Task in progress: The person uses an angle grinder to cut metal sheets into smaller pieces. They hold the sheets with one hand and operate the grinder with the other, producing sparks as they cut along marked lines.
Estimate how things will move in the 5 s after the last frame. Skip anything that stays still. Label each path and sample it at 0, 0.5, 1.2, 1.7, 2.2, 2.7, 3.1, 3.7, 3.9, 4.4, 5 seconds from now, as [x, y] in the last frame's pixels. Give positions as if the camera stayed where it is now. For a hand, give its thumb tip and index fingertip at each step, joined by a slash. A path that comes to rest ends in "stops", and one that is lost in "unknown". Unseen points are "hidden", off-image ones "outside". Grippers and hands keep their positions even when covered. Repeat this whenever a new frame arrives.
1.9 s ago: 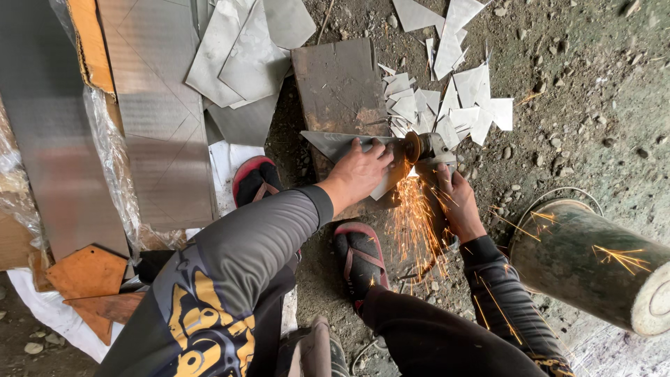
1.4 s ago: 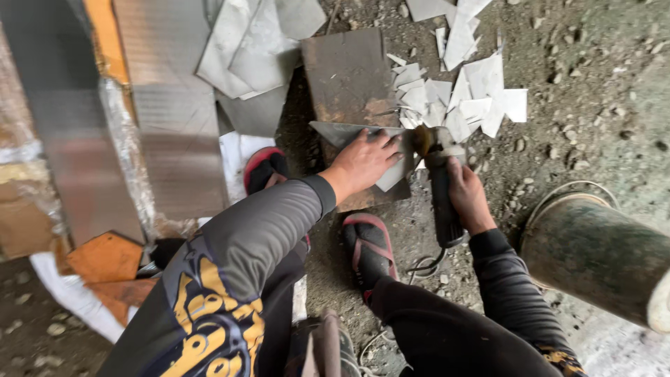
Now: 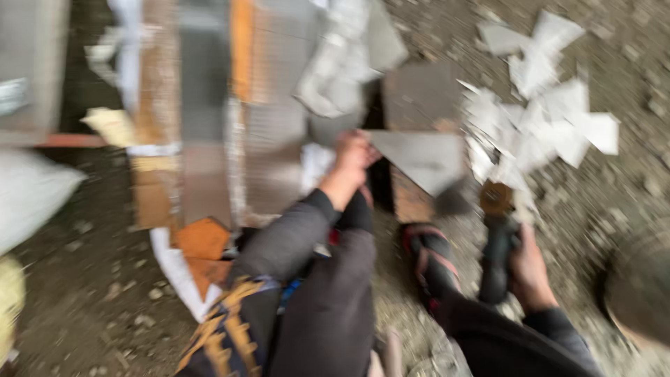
angle grinder: [498, 239] [484, 229] [491, 232] [497, 229] [501, 233] [493, 230] [491, 229] [489, 228] [490, 229] [493, 227] [497, 228]
triangular cut metal piece: [424, 157] [382, 128] [336, 58] [357, 69] stops
long marked metal sheet: [277, 115] [277, 115] [277, 115] [277, 115] [281, 104] [283, 103] [291, 100] [297, 102] [295, 102] [302, 101] [309, 97]
left hand: [365, 128]/[365, 126] [353, 122]/[353, 122] [314, 26]/[300, 17] [271, 139]/[246, 127] [265, 139]/[246, 136] [263, 136]/[250, 137] [277, 148]/[262, 147] [266, 141]/[261, 146] [260, 136]/[260, 149] [257, 118]/[258, 138] [261, 112]/[257, 118]
right hand: [525, 220]/[499, 217] [515, 215]/[478, 222] [520, 216]/[485, 228] [529, 209]/[491, 215] [522, 210]/[489, 220] [523, 211]/[488, 216] [522, 214]/[489, 218] [519, 214]/[488, 215] [518, 214]/[487, 218] [522, 212]/[490, 215] [527, 213]/[493, 217]

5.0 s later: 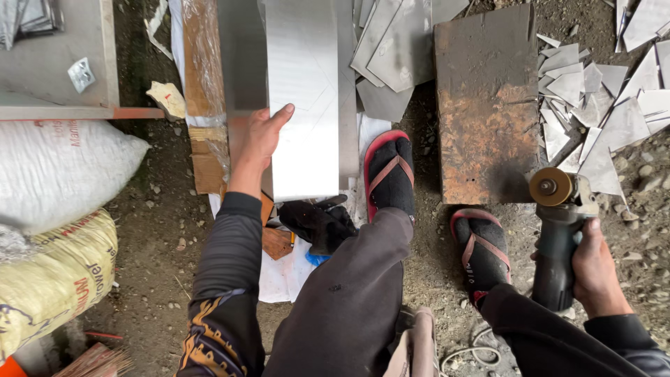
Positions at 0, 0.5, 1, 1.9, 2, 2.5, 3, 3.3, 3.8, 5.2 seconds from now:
angle grinder: [557, 232] [569, 234] [609, 252] [609, 250] [609, 250] [601, 246] [603, 247] [594, 240] [598, 235] [596, 229]
long marked metal sheet: [304, 92] [333, 76] [498, 108] [504, 111] [513, 109] [535, 110] [540, 121] [540, 129] [535, 140] [526, 145]
left hand: [293, 103]/[293, 108] [319, 97]/[323, 105] [470, 120]/[472, 126] [475, 150]/[475, 156] [476, 155]/[474, 159] [484, 165]/[457, 169] [478, 171]/[461, 162] stops
right hand: [598, 217]/[555, 219] [614, 222]/[568, 220] [665, 239]/[614, 230] [667, 238]/[608, 235] [666, 237]/[604, 235] [653, 233]/[605, 233] [644, 234]/[606, 234] [619, 229]/[605, 237] [628, 223]/[611, 225] [623, 213]/[610, 224]

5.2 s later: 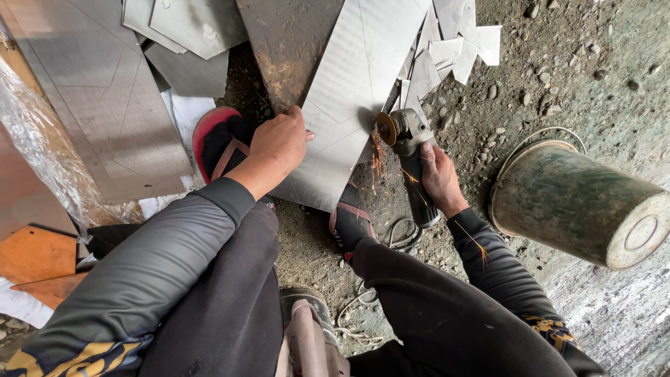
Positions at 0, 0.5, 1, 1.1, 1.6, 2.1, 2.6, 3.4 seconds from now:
angle grinder: [411, 162] [414, 158] [413, 153] [413, 152] [415, 148] [416, 143] [417, 139] [416, 135]
right hand: [427, 145]/[419, 154] [426, 145]/[419, 152] [427, 140]/[416, 145] [428, 140]/[415, 144] [428, 135]/[419, 141] [430, 130]/[421, 140] [429, 126]/[420, 132] [429, 120]/[418, 128]

